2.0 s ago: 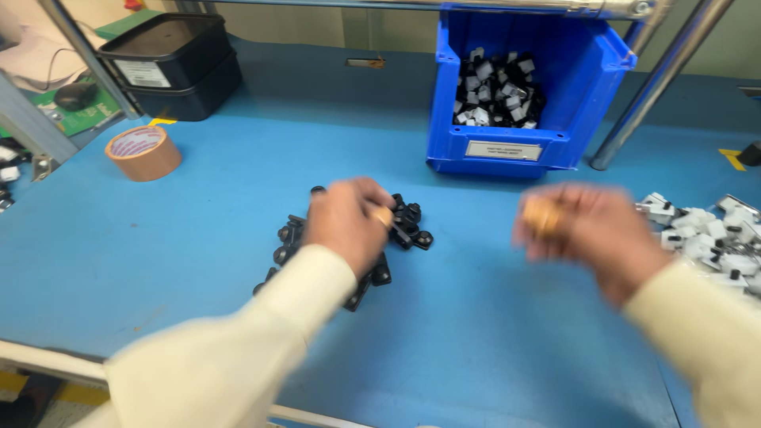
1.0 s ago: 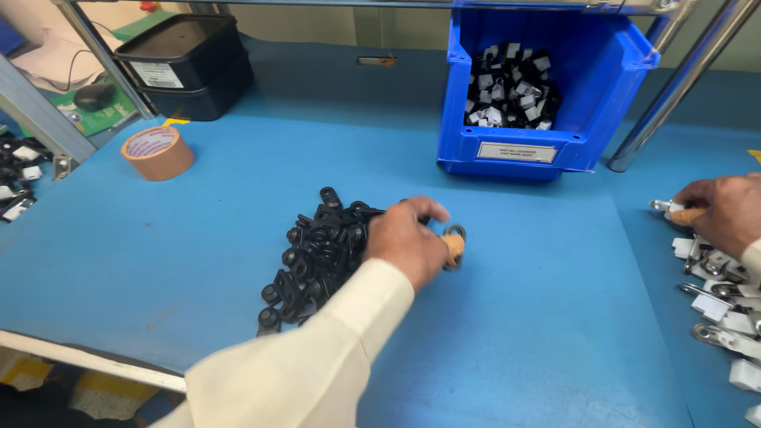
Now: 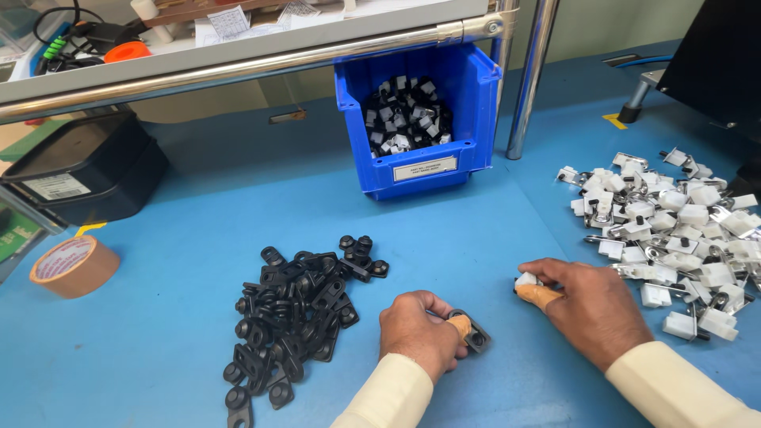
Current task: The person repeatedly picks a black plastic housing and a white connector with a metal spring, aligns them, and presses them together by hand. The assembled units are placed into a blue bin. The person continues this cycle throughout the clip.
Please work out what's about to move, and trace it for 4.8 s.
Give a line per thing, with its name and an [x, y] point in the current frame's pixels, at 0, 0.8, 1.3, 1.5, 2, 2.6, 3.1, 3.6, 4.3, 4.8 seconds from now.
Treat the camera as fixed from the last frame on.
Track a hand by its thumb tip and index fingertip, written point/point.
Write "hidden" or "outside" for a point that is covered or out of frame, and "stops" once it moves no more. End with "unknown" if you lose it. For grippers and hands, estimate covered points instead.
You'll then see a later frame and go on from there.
black plastic housing: [471, 333] [503, 328] [506, 321] [504, 344] [516, 332] [514, 330] [522, 334] [517, 325] [520, 325] [519, 332]
white connector with metal spring: [526, 282] [530, 294] [544, 306] [537, 303] [520, 306] [519, 309] [518, 314] [517, 304] [523, 301] [520, 310]
left hand: [453, 327]/[453, 322] [486, 329]/[465, 318] [507, 349]/[499, 313] [501, 328]/[489, 326] [506, 332]/[500, 342] [496, 325]/[498, 331] [498, 306]/[501, 317] [498, 332]/[497, 333] [501, 326]/[494, 317] [503, 329]/[492, 330]
right hand: [521, 290]/[525, 266] [538, 305]/[526, 285] [548, 320]/[548, 289] [543, 313]/[545, 286] [527, 323]/[528, 292] [527, 329]/[523, 293] [522, 326]/[518, 303] [542, 323]/[514, 292] [532, 312]/[517, 296] [524, 320]/[517, 295]

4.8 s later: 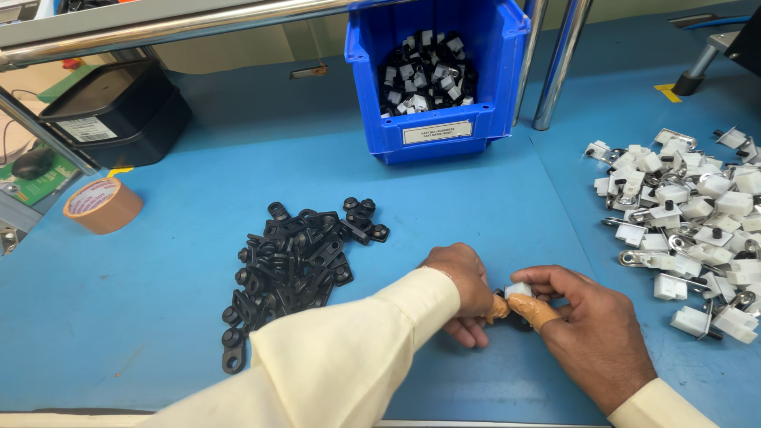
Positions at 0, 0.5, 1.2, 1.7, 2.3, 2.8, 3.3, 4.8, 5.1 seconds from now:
black plastic housing: [511, 313] [500, 303] [498, 305] [502, 303] [510, 312] [495, 310] [492, 291] [440, 268] [435, 264]
white connector with metal spring: [517, 291] [511, 290] [503, 298] [501, 288] [496, 287] [494, 285] hidden [442, 261] [438, 267]
left hand: [495, 308]/[484, 308] [481, 298]/[484, 318] [481, 299]/[484, 309] [488, 312]/[487, 309] [483, 310]/[490, 317] [480, 304]/[483, 312] [508, 301]/[504, 320] [457, 277]/[441, 251] [452, 279]/[439, 259]
right hand: [520, 302]/[518, 276] [515, 303]/[509, 271] [511, 306]/[494, 282] [519, 299]/[498, 278] [498, 287]/[491, 279] [503, 296]/[490, 271] [518, 281]/[505, 280] [462, 255]/[457, 269] [475, 269]/[455, 261]

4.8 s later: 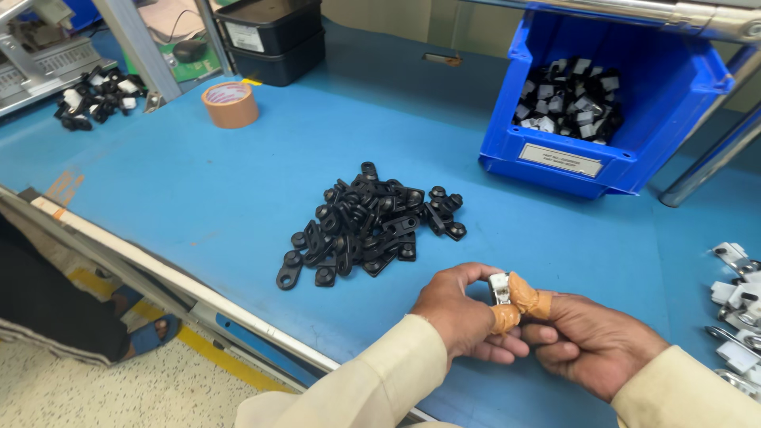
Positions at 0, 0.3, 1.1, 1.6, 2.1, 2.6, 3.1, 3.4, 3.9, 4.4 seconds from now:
black plastic housing: [496, 292] [490, 287] [485, 287] [481, 295] [509, 312] [516, 291] [519, 280] [530, 279] [523, 284] [523, 300]
white connector with metal spring: [501, 287] [492, 290] [485, 290] [487, 298] [501, 296] [516, 295] [519, 284] [529, 284] [523, 288] [529, 302]
left hand: [513, 309]/[504, 278] [506, 309]/[498, 284] [491, 305]/[485, 283] [499, 309]/[501, 292] [484, 308]/[499, 291] [494, 310]/[503, 302] [511, 303]/[510, 297] [512, 303]/[522, 296] [511, 289]/[513, 295] [522, 319]/[520, 304]
right hand: [523, 291]/[511, 302] [527, 311]/[509, 294] [529, 296]/[511, 299] [521, 307]/[512, 303] [528, 292]/[519, 307] [555, 295]/[533, 298] [549, 299]/[531, 292] [551, 291]/[530, 303] [555, 298]/[538, 293] [558, 310]/[548, 306]

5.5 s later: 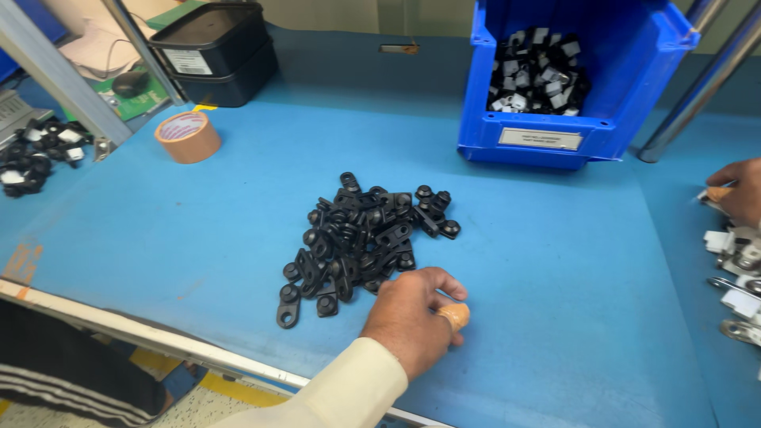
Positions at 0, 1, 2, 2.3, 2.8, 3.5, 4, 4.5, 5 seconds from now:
black plastic housing: hidden [477, 198] [517, 311] [563, 313] [564, 318] [553, 303] [547, 287] stops
white connector with metal spring: [711, 193] [596, 264] [602, 294] [622, 286] [586, 296] [571, 291] [570, 280] [572, 275] [567, 286]
left hand: [457, 316]/[461, 302] [451, 196]/[445, 184] [505, 291]/[506, 273] [540, 295]/[535, 291] [547, 311]/[535, 318] [543, 288]/[541, 293] [539, 305]/[540, 306] [539, 285]/[546, 292] [557, 306]/[550, 283]
right hand: [673, 185]/[686, 161] [591, 279]/[602, 241] [582, 301]/[597, 277] [621, 301]/[627, 279] [573, 306]/[592, 283] [560, 306]/[568, 280] [583, 303]/[558, 276] [565, 287]/[564, 263] [577, 284]/[562, 276]

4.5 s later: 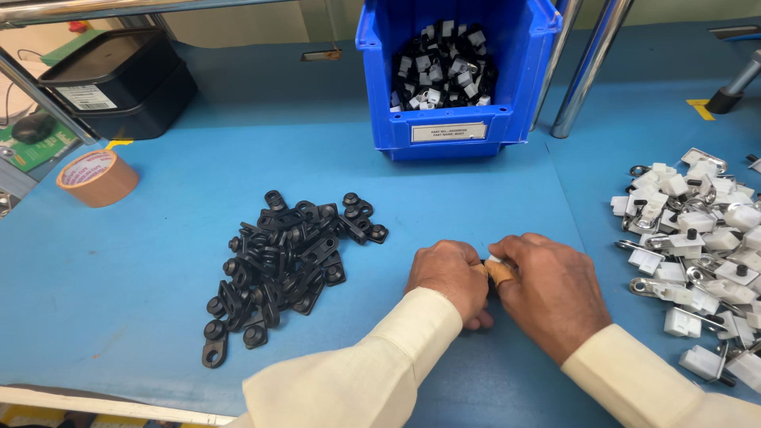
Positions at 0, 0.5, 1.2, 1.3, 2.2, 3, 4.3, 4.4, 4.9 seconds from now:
black plastic housing: [485, 271] [485, 270] [462, 276] [462, 272] [460, 263] [458, 265] [457, 262] [457, 269] [474, 263]
white connector with metal spring: [493, 259] [493, 270] [472, 271] [468, 272] [466, 269] [462, 272] [461, 266] [463, 274] [472, 257]
left hand: [474, 272]/[484, 277] [493, 289]/[486, 268] [494, 295]/[468, 269] [489, 285]/[465, 260] [470, 290]/[464, 261] [462, 295]/[462, 263] [466, 289]/[455, 253] [465, 294]/[463, 258] [451, 268]/[463, 267]
right hand: [499, 269]/[496, 246] [512, 264]/[499, 259] [475, 268]/[491, 258] [473, 252]/[476, 245] [498, 282]/[478, 276] [493, 283]/[476, 267] [486, 273]/[480, 284] [491, 281]/[483, 280] [504, 265]/[492, 265]

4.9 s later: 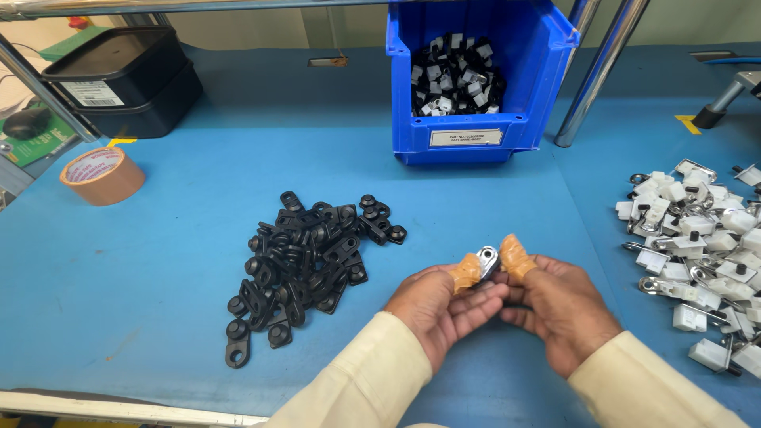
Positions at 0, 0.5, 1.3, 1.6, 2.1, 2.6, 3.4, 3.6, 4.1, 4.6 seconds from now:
black plastic housing: [486, 265] [481, 264] [477, 282] [470, 285] [474, 285] [476, 289] [477, 287] [481, 286] [477, 287] [481, 280]
white connector with metal spring: [485, 259] [484, 262] [480, 280] [479, 289] [480, 289] [482, 294] [482, 290] stops
left hand: [467, 269]/[478, 268] [476, 280]/[472, 270] [471, 306]/[467, 274] [482, 307]/[474, 280] [484, 305]/[472, 283] [493, 310]/[477, 289] [481, 306]/[473, 281] [481, 304]/[471, 286] [490, 304]/[473, 293] [486, 297]/[476, 289]
right hand: [515, 267]/[502, 268] [518, 270]/[498, 264] [510, 265]/[503, 272] [497, 277]/[497, 287] [496, 270]/[498, 268] [508, 296]/[499, 291] [502, 276]/[492, 271] [513, 280]/[488, 271] [500, 274]/[495, 278] [512, 274]/[501, 279]

